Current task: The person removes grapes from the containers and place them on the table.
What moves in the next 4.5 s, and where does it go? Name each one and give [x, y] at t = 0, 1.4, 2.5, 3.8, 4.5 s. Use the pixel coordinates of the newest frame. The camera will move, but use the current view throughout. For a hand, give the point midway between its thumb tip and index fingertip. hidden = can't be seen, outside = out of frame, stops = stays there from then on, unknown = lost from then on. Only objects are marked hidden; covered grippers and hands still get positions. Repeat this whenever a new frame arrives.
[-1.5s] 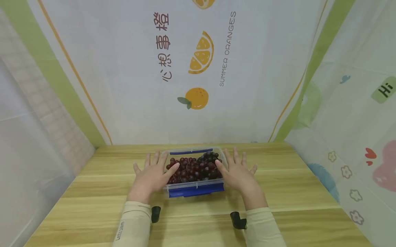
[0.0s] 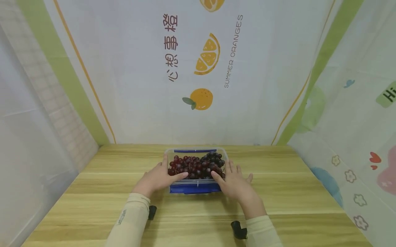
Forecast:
right hand: [217, 166] [211, 169] [204, 170] [198, 167] [198, 168]

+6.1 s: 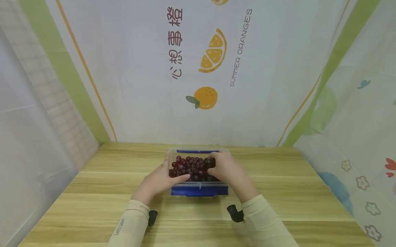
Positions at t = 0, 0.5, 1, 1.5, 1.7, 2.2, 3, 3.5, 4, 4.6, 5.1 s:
red grape bunch: [205, 169] [205, 169] [205, 169] [207, 169] [208, 168] [210, 164] [213, 156] [217, 151] [223, 147] [234, 147] [238, 147]
right hand: [205, 166] [205, 166] [207, 168] [208, 166] [208, 162] [210, 155] [217, 145] [224, 140] [231, 137] [238, 135] [241, 135]

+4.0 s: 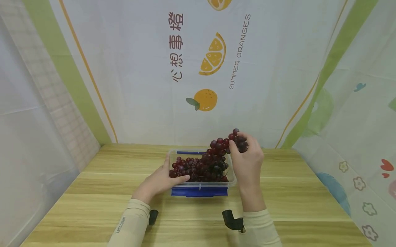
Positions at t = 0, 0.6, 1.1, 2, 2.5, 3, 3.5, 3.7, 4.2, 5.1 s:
red grape bunch: [223, 148] [233, 148] [237, 148] [244, 148] [249, 148] [251, 148] [253, 149] [254, 150] [256, 155] [253, 160]
right hand: [231, 138] [237, 136] [240, 136] [247, 136] [251, 135] [254, 136] [255, 137] [256, 138] [259, 143] [254, 148]

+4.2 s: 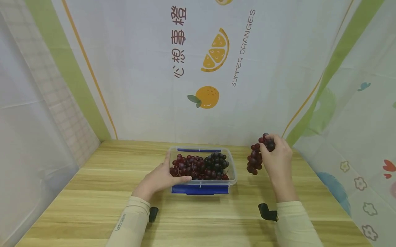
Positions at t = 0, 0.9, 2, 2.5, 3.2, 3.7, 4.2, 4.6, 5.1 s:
red grape bunch: [258, 154] [254, 158] [242, 166] [241, 164] [239, 165] [242, 164] [246, 165] [246, 169] [245, 170]
right hand: [261, 141] [256, 147] [243, 162] [234, 166] [228, 168] [238, 164] [240, 166] [235, 170] [235, 172]

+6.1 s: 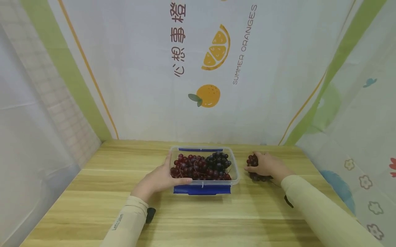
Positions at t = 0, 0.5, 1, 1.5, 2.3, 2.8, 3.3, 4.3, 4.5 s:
right hand: [247, 160] [246, 162] [245, 161] [230, 149] [209, 156] [212, 160] stops

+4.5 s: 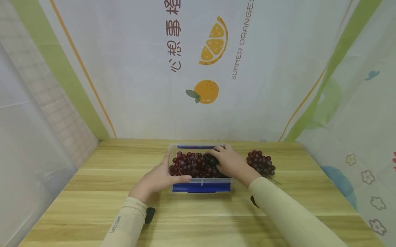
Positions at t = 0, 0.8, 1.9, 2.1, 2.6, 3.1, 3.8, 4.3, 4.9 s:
black grape bunch: [211, 160] [212, 158] [214, 152] [215, 148] [215, 141] [216, 136] [225, 133] [238, 130] [250, 129]
right hand: [208, 159] [209, 158] [211, 146] [211, 142] [212, 135] [212, 129] [222, 126] [235, 122] [247, 121]

